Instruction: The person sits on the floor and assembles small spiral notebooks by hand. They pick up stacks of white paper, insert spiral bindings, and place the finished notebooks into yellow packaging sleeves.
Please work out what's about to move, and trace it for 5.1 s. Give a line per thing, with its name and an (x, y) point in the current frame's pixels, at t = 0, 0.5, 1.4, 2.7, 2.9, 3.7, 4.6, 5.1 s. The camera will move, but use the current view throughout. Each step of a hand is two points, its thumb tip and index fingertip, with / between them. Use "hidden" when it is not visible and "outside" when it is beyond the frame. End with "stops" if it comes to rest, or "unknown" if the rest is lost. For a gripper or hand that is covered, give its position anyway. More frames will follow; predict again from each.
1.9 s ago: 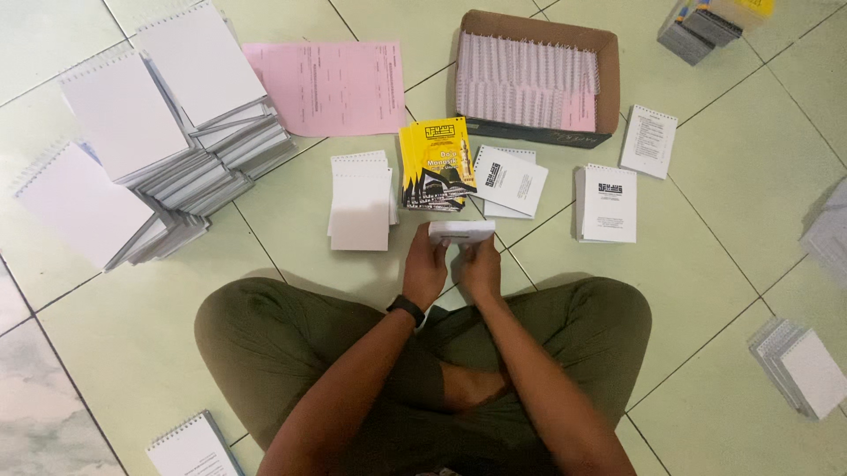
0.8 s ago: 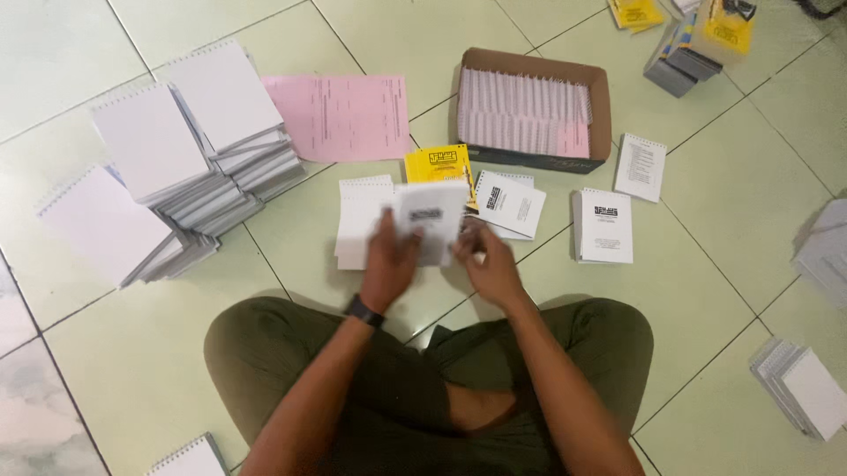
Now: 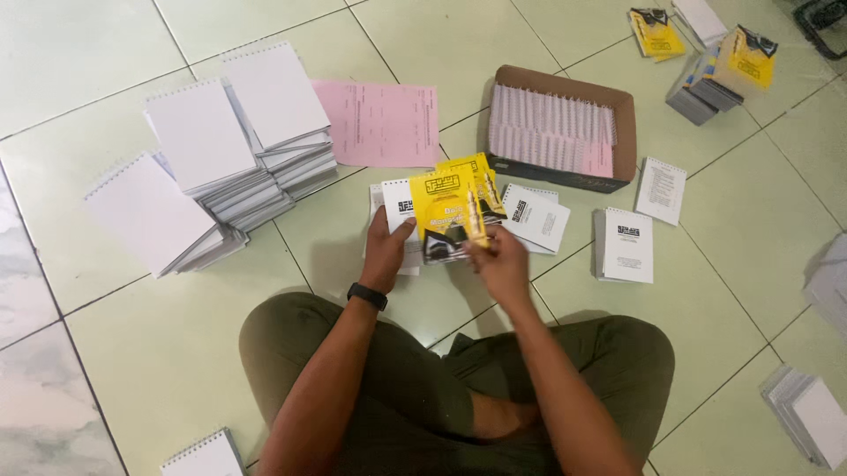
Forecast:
white punched notepad block: (401, 218) (373, 195) (379, 208) (493, 267) (493, 269) (439, 204) (424, 205) (434, 213)
yellow printed front cover: (447, 214) (369, 192) (382, 203) hidden hidden hidden hidden hidden
white-backed printed cover sheet: (395, 247) (390, 256) (495, 265) hidden hidden hidden hidden hidden
left hand: (419, 216)/(414, 205) (365, 197)/(355, 190) (373, 206)/(354, 189) (477, 273)/(478, 256) (476, 273)/(479, 265) (433, 220)/(423, 199) (416, 219)/(408, 210) (429, 220)/(422, 221)
right hand: (467, 246)/(473, 236) (396, 288)/(398, 242) (517, 292)/(517, 289) (505, 284)/(504, 280) (504, 283)/(506, 282) (581, 162)/(584, 163) (511, 287)/(535, 273) (490, 302)/(505, 284)

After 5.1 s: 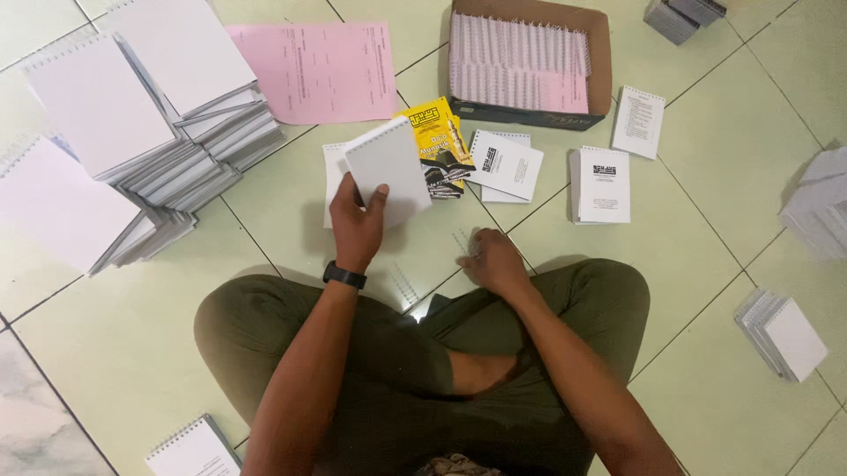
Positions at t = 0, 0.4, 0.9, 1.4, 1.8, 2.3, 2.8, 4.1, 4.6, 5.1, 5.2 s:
white punched notepad block: (386, 173) (435, 214) (443, 249) (454, 259) (456, 266) (456, 271) (455, 272) (450, 267) (446, 263) stops
white wire spiral binding: (466, 247) (520, 207) (468, 200) (477, 210) (487, 229) (490, 236) (488, 234) (485, 221) (479, 218) stops
left hand: (382, 182)/(375, 184) (424, 218)/(421, 208) (442, 245)/(447, 237) (447, 254)/(461, 234) (446, 257)/(460, 236) (453, 263)/(458, 225) (451, 261)/(461, 226) (448, 262)/(458, 243) (439, 255)/(447, 242) (439, 250)/(449, 233) (436, 250)/(446, 235)
right hand: (462, 260)/(477, 240) (525, 215)/(519, 191) (463, 210)/(463, 192) (472, 220)/(480, 205) (467, 222)/(467, 209) (467, 213)/(466, 215) (468, 218)/(470, 214) (473, 228)/(487, 229) (481, 234)/(495, 243) (484, 242)/(495, 241) (490, 240)/(499, 238)

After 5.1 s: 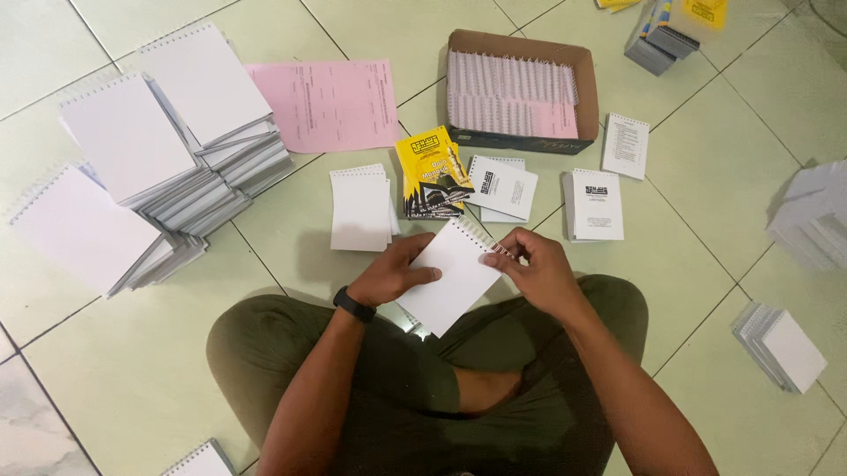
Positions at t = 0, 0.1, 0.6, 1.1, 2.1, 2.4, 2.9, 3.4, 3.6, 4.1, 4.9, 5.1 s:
white punched notepad block: (449, 278) (447, 277) (448, 276) (454, 282) (451, 247) (455, 251) (470, 269) (472, 268) (472, 263) (476, 267) (396, 220) (290, 140)
white wire spiral binding: (479, 237) (477, 236) (479, 237) (479, 245) (477, 308) (477, 307) (474, 271) (481, 268) (476, 261) (483, 256) (393, 169) (270, 75)
left hand: (444, 267)/(453, 251) (441, 267)/(451, 253) (443, 265)/(454, 250) (446, 274)/(456, 260) (447, 266)/(462, 259) (450, 268)/(464, 259) (436, 264)/(457, 262) (444, 272)/(459, 262) (437, 270)/(452, 256) (440, 269)/(452, 256) (368, 218)/(370, 206) (325, 214)/(340, 199)
right hand: (486, 260)/(497, 259) (491, 257)/(500, 255) (487, 263)/(506, 259) (484, 258)/(495, 257) (483, 289)/(481, 286) (489, 287)/(488, 286) (487, 278)/(479, 256) (478, 270)/(482, 260) (479, 273)/(483, 251) (490, 268)/(495, 256) (412, 229)/(423, 201) (310, 137)/(322, 103)

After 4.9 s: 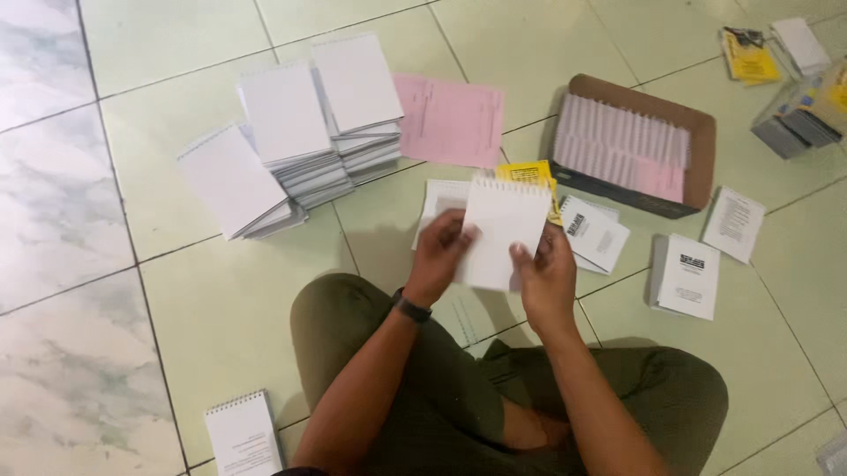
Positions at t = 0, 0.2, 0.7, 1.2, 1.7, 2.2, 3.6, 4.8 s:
white punched notepad block: (503, 234) (429, 140) (346, 79) stops
white punched notepad block: (594, 233) (594, 233) (594, 233) (581, 228) (594, 237) (550, 271) (471, 216) (434, 191)
yellow printed front cover: (532, 176) (532, 176) (532, 176) (532, 176) (532, 176) (532, 176) (534, 194) (433, 186)
white wire spiral binding: (511, 186) (429, 81) hidden hidden hidden hidden hidden hidden
left hand: (477, 226)/(479, 215) (430, 213)/(446, 203) (445, 213)/(442, 226) (464, 219)/(468, 221) (472, 222)/(475, 224) (540, 271)/(539, 254) (468, 214)/(455, 201) (420, 190)/(408, 171)
right hand: (513, 246)/(529, 223) (446, 141)/(463, 114) (384, 92)/(389, 72) (593, 231)/(599, 209) (590, 247)/(614, 223) (537, 290)/(550, 269) (546, 218)/(564, 215) (459, 252)/(452, 246)

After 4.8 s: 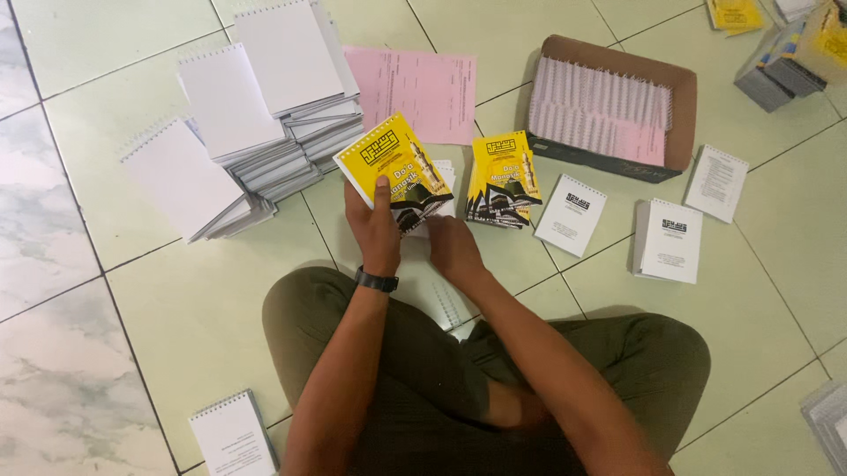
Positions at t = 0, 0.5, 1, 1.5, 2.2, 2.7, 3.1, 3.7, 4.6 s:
white punched notepad block: (394, 176) (368, 170) (388, 184) (499, 230) (507, 246) (476, 210) (480, 221) (504, 261) (504, 272)
yellow printed front cover: (394, 171) (371, 166) (391, 175) (460, 216) hidden hidden hidden hidden hidden
white-backed printed cover sheet: (441, 198) (427, 206) (504, 211) hidden hidden hidden hidden hidden hidden
white wire spiral binding: (446, 303) (446, 303) (446, 303) (446, 303) (446, 303) (465, 301) (484, 299) (548, 225) (538, 241)
left hand: (380, 176)/(366, 157) (354, 175)/(340, 159) (378, 179)/(372, 171) (491, 232)/(482, 207) (488, 251)/(486, 247) (468, 209)/(460, 209) (475, 212)/(471, 215) (503, 251)/(509, 244) (504, 262)/(508, 256)
right hand: (436, 235)/(429, 229) (432, 228)/(434, 232) (507, 223)/(503, 195) (505, 252)/(519, 224) (509, 269)/(519, 251) (453, 314)/(468, 283) (481, 313)/(482, 281) (551, 243)/(560, 208) (541, 251)/(540, 226)

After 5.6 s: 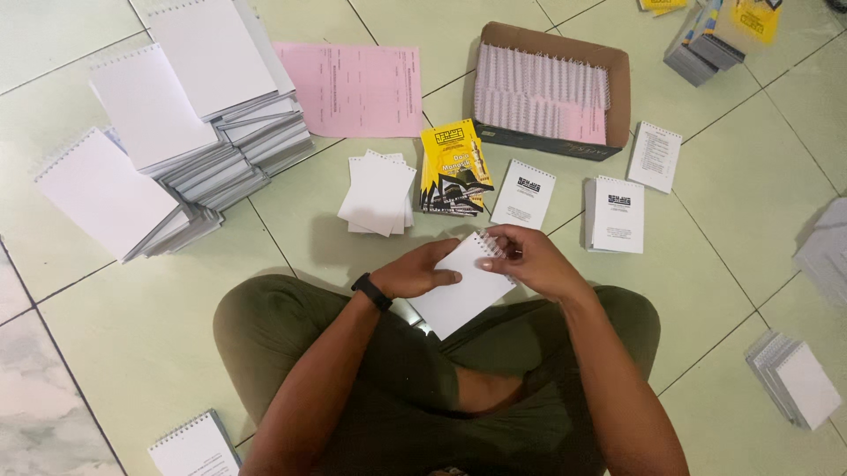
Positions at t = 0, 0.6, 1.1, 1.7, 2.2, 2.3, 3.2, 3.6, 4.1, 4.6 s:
left hand: (472, 274)/(468, 236) (464, 276)/(474, 242) (461, 274)/(467, 237) (457, 278)/(468, 242) (454, 279)/(463, 245) (456, 282)/(466, 246) (459, 274)/(467, 245) stops
right hand: (481, 266)/(483, 238) (478, 239)/(479, 235) (473, 241)/(479, 235) (474, 253)/(484, 251) (476, 260)/(488, 259) (482, 259)/(488, 268) (482, 257)/(490, 264) (486, 254)/(489, 264) (487, 263)/(499, 266) (492, 256)/(500, 261)

